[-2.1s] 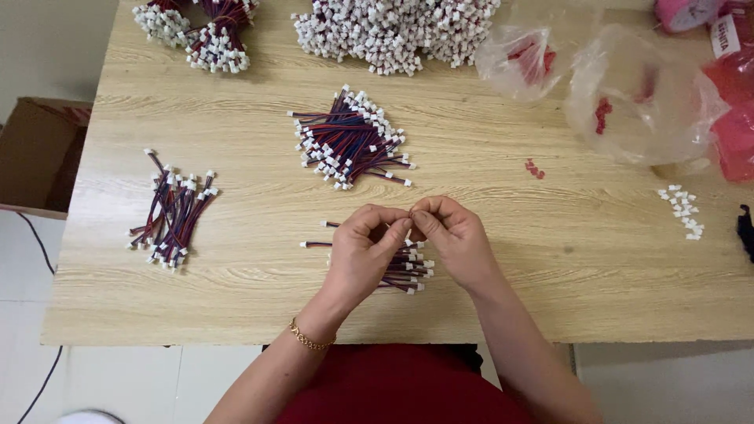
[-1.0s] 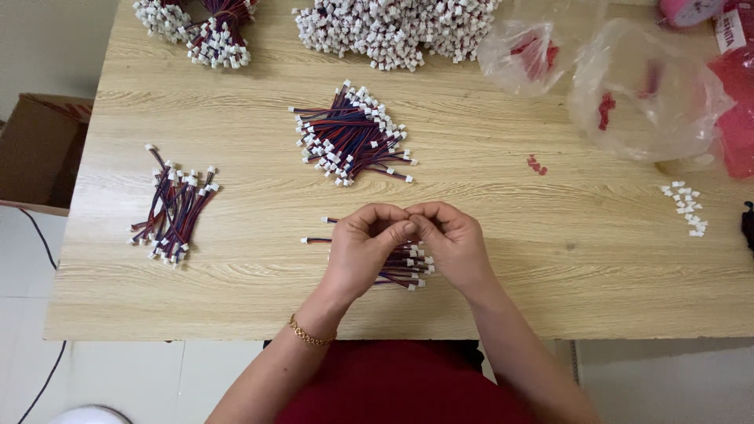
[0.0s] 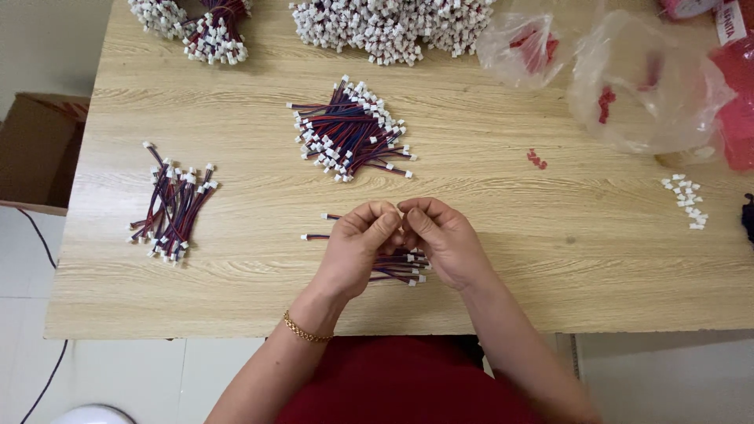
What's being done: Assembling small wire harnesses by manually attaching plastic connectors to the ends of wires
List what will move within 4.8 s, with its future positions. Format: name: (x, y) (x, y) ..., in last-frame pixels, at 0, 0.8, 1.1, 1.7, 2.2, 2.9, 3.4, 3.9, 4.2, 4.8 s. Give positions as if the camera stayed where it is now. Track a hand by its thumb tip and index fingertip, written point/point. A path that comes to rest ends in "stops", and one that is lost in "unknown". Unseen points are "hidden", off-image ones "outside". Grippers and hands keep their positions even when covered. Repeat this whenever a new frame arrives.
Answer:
tiny red piece: hidden hidden (395, 215) (377, 202) (377, 202) (377, 202) (377, 202) (377, 202) (384, 200) (385, 186)
left hand: (396, 214)/(397, 221) (409, 228)/(399, 230) (398, 222)/(392, 232) (358, 209)/(364, 209) (314, 211)/(334, 230) (328, 235)/(341, 266) outside/(619, 368) (348, 397)/(364, 372) (312, 204)/(298, 175) (364, 218)/(359, 197)
right hand: (409, 211)/(401, 207) (408, 218)/(408, 203) (394, 221)/(390, 209) (403, 215)/(399, 205) (386, 207)/(383, 203) (389, 199)/(388, 189) (378, 346)/(334, 263) (372, 245)/(345, 209) (386, 201)/(386, 192) (389, 188)/(388, 190)

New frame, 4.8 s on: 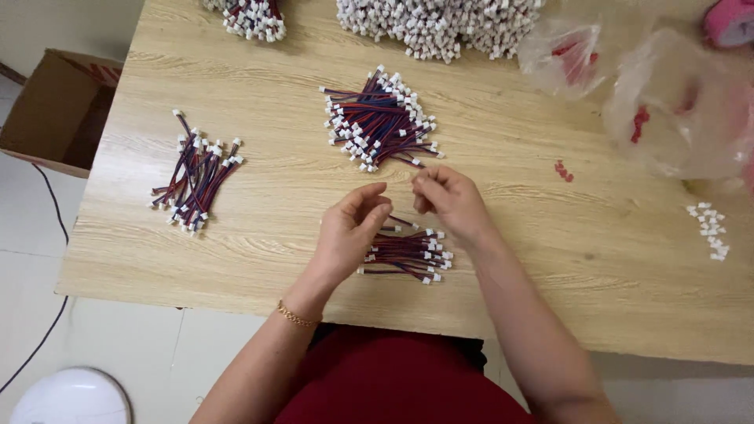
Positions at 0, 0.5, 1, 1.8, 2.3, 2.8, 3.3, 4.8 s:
tiny red piece: (413, 179) (412, 196) (413, 200) (410, 209) (411, 212) (465, 195) (512, 179) (512, 179)
left hand: (388, 210)/(385, 188) (409, 204)/(410, 194) (409, 208)/(410, 201) (403, 212)/(404, 211) (401, 215)/(406, 215) (391, 210)/(398, 209) (405, 246)/(412, 249) (381, 240)/(391, 249)
right hand: (416, 182)/(414, 184) (417, 192)/(416, 194) (415, 200)/(415, 201) (416, 212)/(414, 210) (418, 211)/(415, 213) (485, 189)/(483, 183) (420, 239)/(412, 238) (384, 250)/(382, 240)

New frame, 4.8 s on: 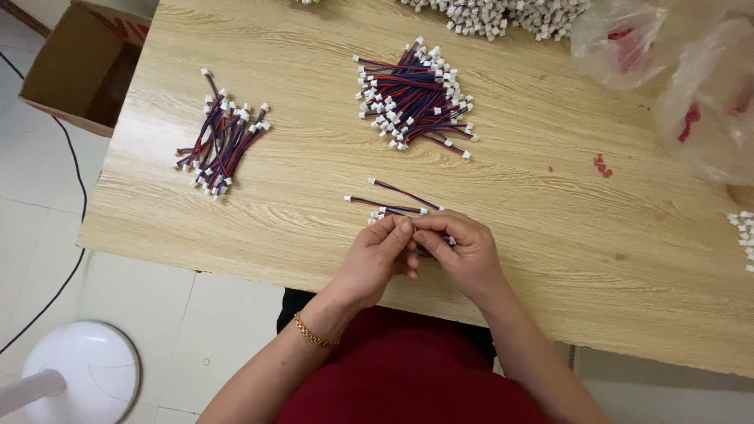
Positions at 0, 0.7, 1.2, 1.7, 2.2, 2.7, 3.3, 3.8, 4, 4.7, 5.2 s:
red and blue wire with white connectors: (406, 193) (406, 193) (406, 193) (414, 193) (419, 184) (430, 200) (420, 201) (421, 201) (422, 202) (429, 203) (428, 210)
left hand: (409, 223)/(418, 233) (409, 225)/(410, 234) (419, 237)/(421, 238) (374, 178)/(376, 169) (388, 177)/(387, 174) (406, 199)/(406, 192) (407, 198)/(403, 181) (407, 199)/(404, 183) (408, 201)/(405, 183) (413, 199)/(409, 181) (421, 211)/(418, 189)
right hand: (414, 233)/(413, 222) (416, 233)/(414, 228) (423, 240)/(418, 242) (481, 215)/(475, 214) (451, 214)/(450, 208) (418, 201)/(422, 192) (421, 203)/(416, 198) (427, 205)/(423, 200) (429, 207)/(424, 203) (433, 207)/(429, 199) (436, 215)/(433, 209)

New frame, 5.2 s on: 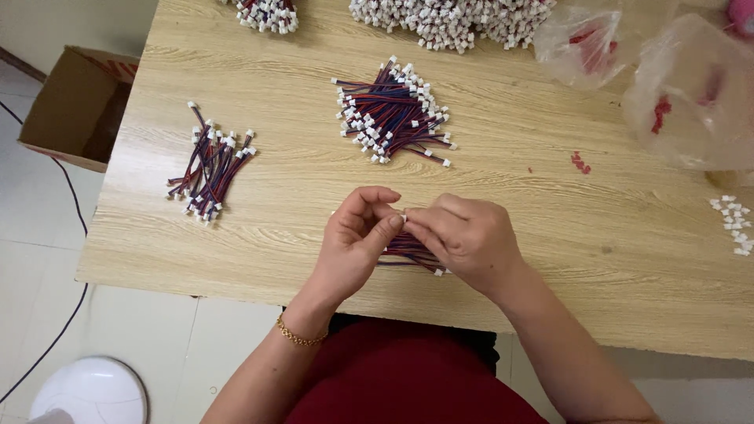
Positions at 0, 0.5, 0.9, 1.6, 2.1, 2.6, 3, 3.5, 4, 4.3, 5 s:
red and blue wire with white connectors: (405, 217) (400, 219) (406, 223) (407, 223) (405, 223) (384, 218) (405, 225) hidden hidden hidden hidden
red and blue wire with white connectors: (376, 218) (376, 218) (376, 218) (376, 218) (376, 218) (375, 217) (375, 216) (410, 208) hidden hidden hidden
small bunch of wires with white connectors: (406, 249) (406, 249) (406, 249) (406, 249) (406, 249) (406, 249) (406, 249) (426, 238) (406, 241) (351, 226) (218, 160)
left hand: (401, 219)/(396, 197) (394, 219)/(392, 202) (400, 223)/(402, 204) (398, 221)/(399, 205) (396, 223)/(396, 200) (356, 213)/(363, 209) (342, 213)/(343, 198) (383, 228)/(383, 200) (404, 255)/(401, 219) (341, 230)/(343, 218) (231, 184)/(189, 162)
right hand: (411, 221)/(408, 215) (407, 221)/(395, 216) (411, 226)/(403, 219) (409, 225)/(400, 215) (408, 229)/(400, 218) (404, 227)/(397, 212) (432, 244)/(450, 208) (473, 228)/(482, 200) (461, 225)/(466, 199) (454, 224)/(457, 202) (447, 228)/(454, 206)

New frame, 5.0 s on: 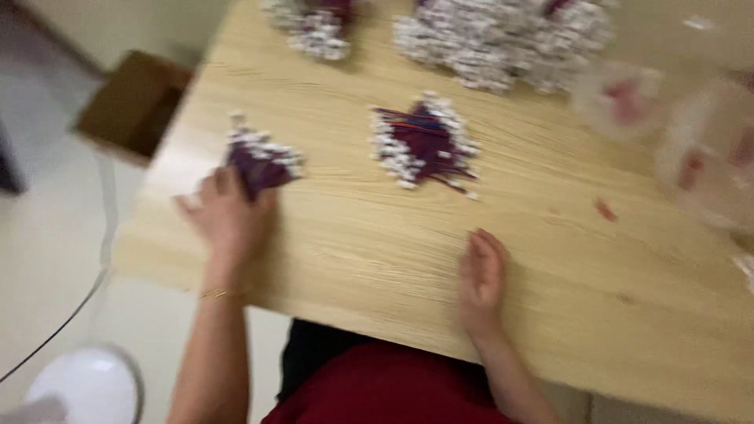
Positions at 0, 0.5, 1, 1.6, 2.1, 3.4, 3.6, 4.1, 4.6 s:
large clear plastic bag: (710, 153) (710, 153) (710, 153) (710, 153) (695, 164) (713, 168) (714, 177) (742, 157) (702, 166)
handful of small red pieces: (690, 168) (690, 168) (690, 168) (690, 168) (691, 169) (661, 206) (636, 207) (613, 211) (613, 211)
left hand: (266, 192)/(232, 167) (377, 194)/(371, 157) (450, 185)/(443, 124) (484, 209)/(492, 177) (740, 178)/(673, 161) (680, 150)/(661, 143) (664, 156)/(665, 147) (694, 141)/(696, 133) (703, 131)/(700, 114)
right hand: (469, 258)/(478, 237) (565, 229)/(570, 214) (634, 236)/(639, 219) (718, 165)/(717, 150) (731, 162)/(717, 157) (727, 199)/(713, 186) (708, 184)/(678, 178) (723, 200)/(729, 180) outside

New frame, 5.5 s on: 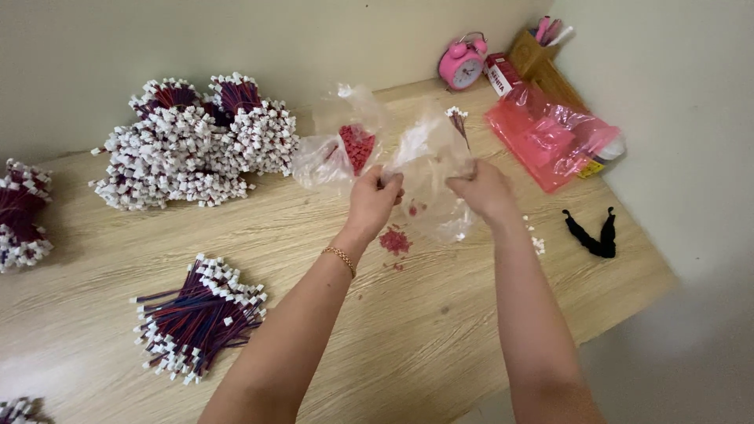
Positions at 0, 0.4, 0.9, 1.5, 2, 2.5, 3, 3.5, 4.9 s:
large clear plastic bag: (426, 174) (418, 171) (414, 173) (398, 210) (399, 204) (394, 204) (404, 194) (401, 195) (395, 199)
left hand: (399, 177)/(394, 179) (391, 194)/(388, 189) (370, 198)/(375, 200) (365, 221)/(351, 207) (364, 227)/(353, 210) (355, 225)/(346, 206) (351, 194)/(353, 188) (384, 202)/(387, 202) (338, 196)/(359, 203)
right hand: (445, 182)/(463, 168) (457, 174)/(451, 169) (461, 186)/(457, 182) (435, 246)/(431, 225) (433, 205)/(452, 174) (428, 228)/(456, 170) (455, 187)/(462, 172) (447, 186)/(457, 165) (458, 193)/(475, 184)

